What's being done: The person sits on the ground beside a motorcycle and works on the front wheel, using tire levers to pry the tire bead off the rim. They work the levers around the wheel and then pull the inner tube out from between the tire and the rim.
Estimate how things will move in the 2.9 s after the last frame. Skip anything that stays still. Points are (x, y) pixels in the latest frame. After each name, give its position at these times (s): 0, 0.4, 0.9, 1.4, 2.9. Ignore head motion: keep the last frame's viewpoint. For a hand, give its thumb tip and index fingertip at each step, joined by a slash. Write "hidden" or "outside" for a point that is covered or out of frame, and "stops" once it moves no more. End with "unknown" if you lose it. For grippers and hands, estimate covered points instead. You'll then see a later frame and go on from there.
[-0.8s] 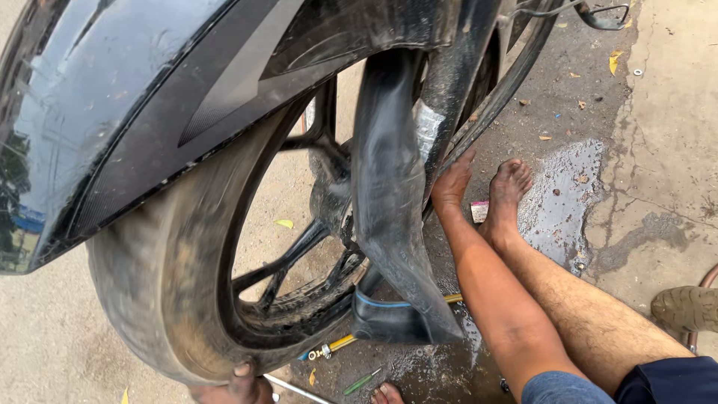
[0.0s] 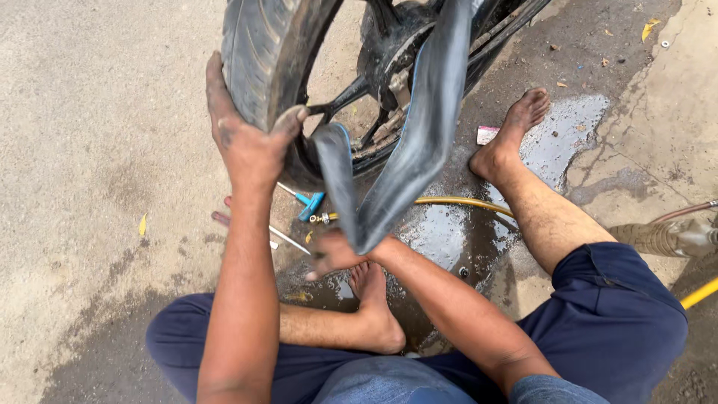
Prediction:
black rubber inner tube: (417, 151) (474, 65) (450, 87) (489, 161) (442, 126)
motorcycle front wheel with tire: (365, 62) (366, 63) (376, 64) hidden (333, 84)
left hand: (310, 116)/(211, 61) (284, 72)/(210, 18) (289, 38)/(209, 14) unknown
right hand: (321, 272)/(320, 251) (364, 126)/(398, 96) (339, 140)/(343, 125) (427, 273)/(436, 249) (471, 42)/(497, 4)

